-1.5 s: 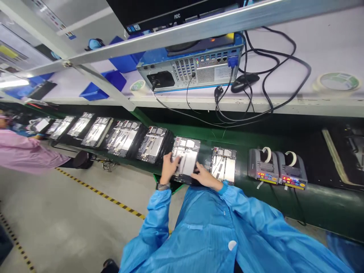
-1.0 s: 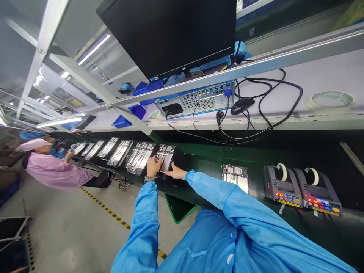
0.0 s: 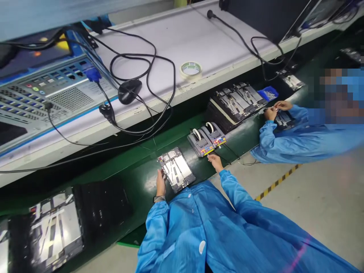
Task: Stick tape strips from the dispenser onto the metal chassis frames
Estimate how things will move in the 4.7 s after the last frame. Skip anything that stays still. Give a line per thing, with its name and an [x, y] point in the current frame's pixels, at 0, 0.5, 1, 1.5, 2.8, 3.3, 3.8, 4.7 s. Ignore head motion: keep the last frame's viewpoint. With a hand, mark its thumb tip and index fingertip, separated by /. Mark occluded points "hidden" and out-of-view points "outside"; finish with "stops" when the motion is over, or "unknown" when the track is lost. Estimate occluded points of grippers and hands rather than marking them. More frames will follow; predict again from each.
white tape strip: [208, 156] [210, 156] [170, 166] [167, 164] [167, 163] [168, 163] [168, 164] [172, 163]
left hand: [158, 170]/[167, 167] [161, 174]/[167, 174] [162, 169]/[164, 169] [162, 169]/[164, 168] [164, 167]/[164, 166] [165, 168]/[164, 169] [161, 169]/[162, 168] [184, 176]/[179, 166]
right hand: [206, 155]/[208, 157] [210, 156]/[211, 160] [173, 166]/[176, 166] [169, 165]/[171, 165] [170, 165]/[172, 166] [172, 166]/[173, 166] [173, 164]/[175, 164] [176, 161]/[176, 162]

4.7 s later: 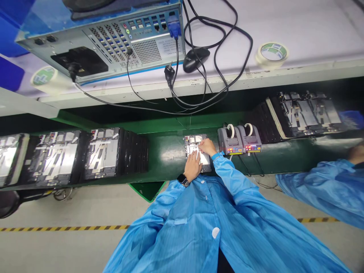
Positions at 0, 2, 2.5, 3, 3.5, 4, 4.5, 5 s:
dark tape strip: hidden hidden [248, 154] [249, 154] [250, 155] [253, 155] [233, 147] [210, 123]
right hand: [199, 147]/[199, 147] [237, 160]/[237, 163] [249, 155]/[249, 156] unknown

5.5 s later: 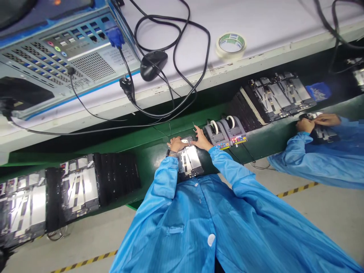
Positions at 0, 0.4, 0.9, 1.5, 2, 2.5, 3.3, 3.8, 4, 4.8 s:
dark tape strip: [194, 125] [196, 126] [186, 132] [184, 132] [184, 132] [183, 131] [197, 131] [198, 132] [199, 131] [172, 146]
left hand: [190, 144]/[182, 139] [190, 144]/[182, 139] [190, 144]/[182, 139] [190, 144]/[182, 139] [190, 144]/[182, 139] [190, 144]/[182, 139] [190, 144]/[182, 139] [183, 145]/[179, 139] [171, 157]/[167, 152] [174, 152]/[172, 150]
right hand: [192, 142]/[194, 126] [193, 143]/[196, 127] [193, 142]/[188, 134] [190, 142]/[184, 132] [189, 143]/[184, 131] [189, 144]/[184, 131] [191, 145]/[197, 132] [191, 146]/[197, 133] [191, 146]/[197, 133] [179, 150]/[173, 142]

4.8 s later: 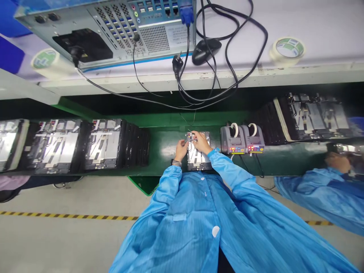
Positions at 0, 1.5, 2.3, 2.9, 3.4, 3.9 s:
right hand: [194, 141]/[190, 132] [193, 144]/[192, 139] stops

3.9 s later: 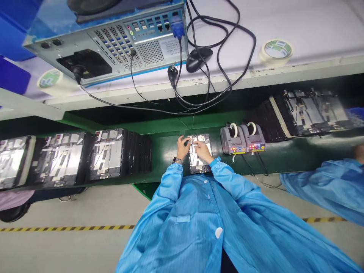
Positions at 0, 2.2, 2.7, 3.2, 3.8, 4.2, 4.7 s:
metal chassis frame: [200, 153] [103, 154] [100, 152] stops
white tape strip: [234, 158] [234, 158] [234, 158] [234, 158] [237, 157] [197, 152] [191, 145]
left hand: [190, 143]/[191, 140] [93, 152]/[85, 151] [103, 149]/[95, 145] [189, 148]/[185, 145] [188, 153]/[187, 152] [189, 150]/[189, 150] unknown
right hand: [195, 146]/[191, 144] [114, 173]/[122, 154] [126, 177]/[124, 166] [245, 154]/[244, 155] [237, 158]/[236, 159] [205, 154]/[205, 155] [195, 148]/[195, 148]

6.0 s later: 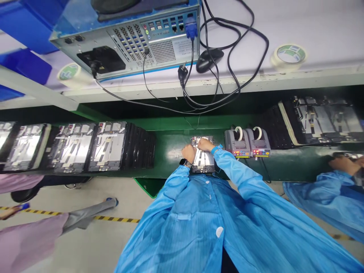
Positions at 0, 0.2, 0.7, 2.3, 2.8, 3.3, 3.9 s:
left hand: [194, 147]/[193, 148] [194, 147]/[193, 147] [193, 146]/[192, 148] [204, 162]/[206, 153] [204, 163]/[206, 154] [202, 159]/[199, 148] [203, 157]/[199, 149]
right hand: [199, 148]/[199, 148] [200, 149]/[199, 148] [201, 149]/[200, 149] [207, 147]/[206, 147] unknown

